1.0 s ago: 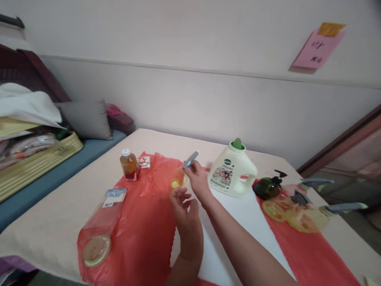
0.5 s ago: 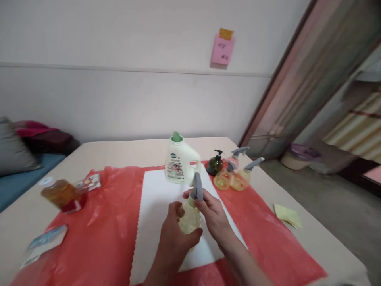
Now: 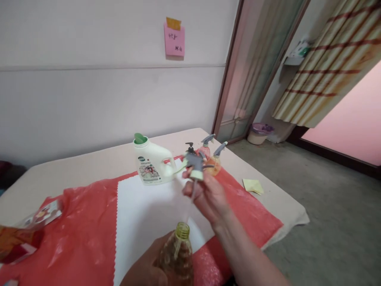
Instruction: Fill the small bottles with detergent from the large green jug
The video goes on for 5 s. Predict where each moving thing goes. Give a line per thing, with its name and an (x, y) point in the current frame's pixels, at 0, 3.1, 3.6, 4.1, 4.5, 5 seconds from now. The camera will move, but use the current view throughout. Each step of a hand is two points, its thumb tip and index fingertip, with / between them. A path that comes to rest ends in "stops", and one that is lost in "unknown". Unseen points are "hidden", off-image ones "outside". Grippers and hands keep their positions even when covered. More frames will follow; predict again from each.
clear yellow ribbed bottle: (177, 257) (154, 218) stops
grey trigger spray head with tube: (196, 166) (113, 215) stops
large pale green detergent jug: (152, 161) (226, 174) stops
left hand: (171, 283)/(183, 243) (161, 228)/(151, 203) (163, 229)/(153, 204) stops
right hand: (203, 169)/(189, 171) (203, 202)/(210, 163) (204, 205)/(210, 165) unknown

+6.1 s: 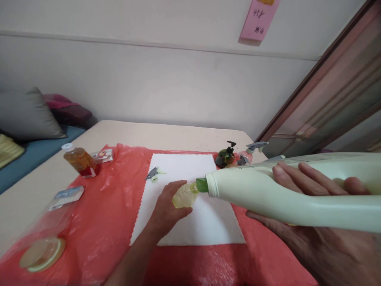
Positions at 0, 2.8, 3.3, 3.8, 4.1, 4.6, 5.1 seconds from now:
clear yellow ribbed bottle: (185, 195) (187, 199) (178, 189) (165, 181) (154, 177) (140, 173) (125, 174)
large pale green detergent jug: (298, 189) hidden hidden (225, 147) (215, 136) (195, 144) (186, 149)
left hand: (188, 207)/(186, 182) (185, 210)/(189, 186) (176, 202)/(178, 178) (165, 193)/(164, 170) (156, 188)/(153, 167) (145, 177)/(137, 162) (130, 169)/(120, 162)

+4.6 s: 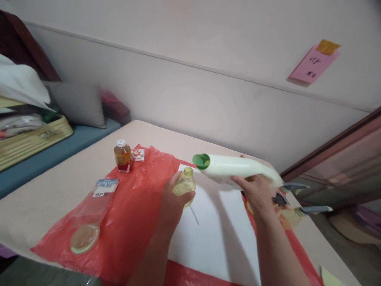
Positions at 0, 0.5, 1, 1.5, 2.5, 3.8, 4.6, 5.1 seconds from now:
clear yellow ribbed bottle: (185, 185) (173, 182) (173, 181) (195, 192) (223, 219) (225, 220) (253, 238) (252, 230)
grey trigger spray head with tube: (180, 184) (180, 184) (184, 183) (262, 199) (327, 222) (250, 208) (299, 212) (301, 216)
large pale green detergent jug: (241, 171) (220, 169) (223, 167) stops
left hand: (191, 191)/(181, 173) (181, 180)/(167, 169) (180, 180)/(165, 168) (202, 197)/(191, 179) (221, 227)/(221, 204) (226, 232)/(226, 206) (233, 219)/(244, 239) (255, 251)/(229, 215)
right hand: (233, 173)/(239, 164) (235, 177)/(231, 174) (181, 189)/(180, 189) (252, 206)/(249, 202) (308, 227)/(306, 223) (240, 212)/(235, 205) (290, 216)/(275, 212) (287, 216)/(273, 212)

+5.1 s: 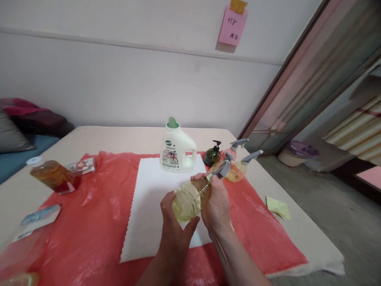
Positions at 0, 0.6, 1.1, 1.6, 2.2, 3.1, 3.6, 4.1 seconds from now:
clear yellow ribbed bottle: (189, 199) (191, 197) (195, 205) (198, 200) (197, 200) (241, 192) (267, 186) (267, 186)
grey trigger spray head with tube: (221, 170) (225, 166) (232, 167) (242, 167) (243, 165) (272, 170) (285, 172) (285, 172)
left hand: (197, 216)/(175, 194) (194, 213)/(177, 193) (178, 195)/(191, 202) (183, 196)/(179, 188) (181, 196)/(179, 191) (187, 202)/(182, 199) (184, 201)/(180, 198) (179, 198)/(175, 201)
right hand: (214, 174)/(206, 176) (218, 171)/(209, 173) (216, 174)/(204, 178) (223, 172)/(210, 175) (224, 171)/(214, 174) unknown

